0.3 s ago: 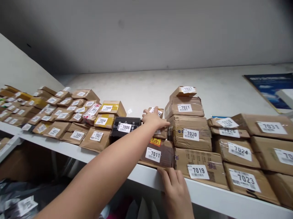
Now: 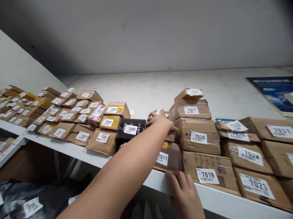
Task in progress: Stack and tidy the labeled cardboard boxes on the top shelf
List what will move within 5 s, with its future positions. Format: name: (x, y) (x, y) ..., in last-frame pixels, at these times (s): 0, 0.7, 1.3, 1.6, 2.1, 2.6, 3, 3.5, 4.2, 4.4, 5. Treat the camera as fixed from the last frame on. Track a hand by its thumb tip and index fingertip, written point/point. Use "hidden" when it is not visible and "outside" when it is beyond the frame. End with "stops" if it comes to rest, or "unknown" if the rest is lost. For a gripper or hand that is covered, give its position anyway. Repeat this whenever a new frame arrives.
stacked cardboard boxes labeled 7013 and 7014: (165, 127) (163, 121) (153, 102) (139, 106) (137, 108) stops
cardboard box labeled 7021: (190, 110) (190, 110) (190, 110) (190, 110) (190, 110) (184, 109) (169, 107) (160, 115) (160, 127) (155, 126) (155, 126)
small box labeled 7027: (190, 94) (190, 94) (190, 94) (190, 94) (190, 94) (189, 94) (176, 88) (165, 99) (166, 114) stops
two flat boxes labeled 7026 and 7028: (236, 130) (236, 130) (236, 130) (236, 130) (236, 130) (236, 130) (236, 130) (236, 130) (236, 130) (236, 130) (228, 127)
left hand: (177, 131)/(161, 111) (174, 111)/(161, 97) (161, 94)/(147, 80) (147, 103)/(136, 89) (148, 106)/(134, 96) (151, 122)/(146, 110) (147, 122)/(143, 109) unknown
right hand: (182, 191)/(166, 173) (180, 189)/(167, 171) (180, 192)/(166, 171) (179, 191)/(167, 171) (179, 146)/(192, 132) (177, 110)/(208, 95) (163, 102)/(193, 90) (149, 112)/(179, 100) (152, 132)/(175, 121) (202, 131)/(218, 119) (225, 134)/(218, 119)

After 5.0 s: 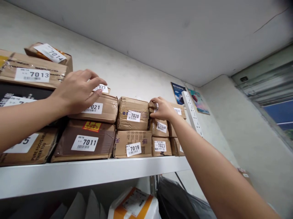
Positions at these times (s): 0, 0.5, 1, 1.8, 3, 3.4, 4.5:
two flat boxes labeled 7026 and 7028: (155, 108) (135, 91) (132, 92) stops
cardboard box labeled 7031: (178, 111) (178, 111) (178, 111) (160, 105) (156, 110) stops
cardboard box labeled 7030: (173, 130) (173, 130) (173, 130) (173, 130) (178, 127) (179, 127) (181, 122)
left hand: (103, 88)/(105, 83) (108, 100)/(110, 93) (130, 123)/(134, 108) (135, 121)/(140, 108) (131, 126)/(134, 113) (157, 129)/(156, 112) (153, 153)/(154, 143)
right hand: (152, 113)/(150, 101) (134, 96)/(132, 82) (150, 89)/(156, 81) (156, 103)/(167, 98) (178, 124)/(180, 123) (183, 132)/(185, 128) (180, 119)/(195, 116)

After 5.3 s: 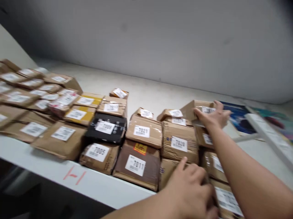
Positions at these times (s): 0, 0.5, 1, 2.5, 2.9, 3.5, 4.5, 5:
small box labeled 7027: (144, 114) (144, 114) (144, 114) (144, 114) (144, 114) (144, 114) (144, 114) (152, 98)
two flat boxes labeled 7026 and 7028: (175, 117) (175, 117) (175, 117) (177, 111) (160, 92) (140, 81) (134, 79) (138, 78)
cardboard box labeled 7030: (200, 111) (192, 118) (196, 119) stops
long cardboard box labeled 7029: hidden hidden (265, 211) hidden (271, 118) (168, 113) (175, 115) (171, 114)
left hand: (218, 211)/(207, 190) (216, 207)/(205, 189) (214, 205)/(206, 189) (190, 120)/(176, 108) (172, 96)/(159, 82) (149, 95)/(140, 76) (139, 90)/(133, 70) (145, 91)/(138, 70)
right hand: (192, 109)/(213, 101) (190, 114)/(205, 114) (237, 182)/(243, 178) unknown

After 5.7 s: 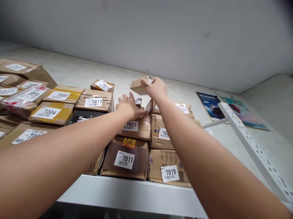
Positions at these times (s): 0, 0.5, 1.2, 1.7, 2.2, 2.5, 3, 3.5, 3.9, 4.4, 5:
small box labeled 7027: (142, 85) (134, 93) (138, 95) stops
left hand: (148, 111)/(130, 92) (141, 119)/(126, 98) (151, 138)/(145, 114) (147, 138)/(144, 119) (161, 152)/(165, 135) (166, 156)/(164, 132) (167, 159)/(164, 132) (167, 161)/(163, 133) (168, 162)/(162, 133) (169, 153)/(162, 127) (174, 134)/(164, 113)
right hand: (141, 80)/(147, 83) (126, 89)/(138, 92) (210, 160)/(199, 150) (202, 180)/(195, 151) (202, 180)/(196, 152) (203, 181)/(196, 151) (180, 163)/(183, 147) (177, 154)/(184, 157) (179, 154)/(184, 156) stops

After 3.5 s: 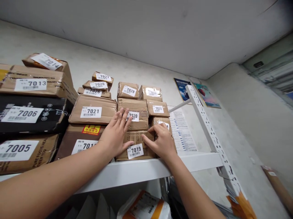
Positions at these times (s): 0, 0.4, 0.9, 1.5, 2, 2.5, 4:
left hand: (135, 142)/(132, 116) (136, 142)/(131, 116) (135, 134)/(129, 111) (142, 116)/(134, 97) (144, 115)/(134, 98) (144, 114)/(133, 98) (140, 99)/(130, 88)
right hand: (143, 134)/(150, 135) (145, 134)/(149, 135) (145, 134)/(148, 133) (145, 133)/(148, 133) (145, 133)/(148, 134) (145, 133)/(148, 134) (168, 125)/(160, 129)

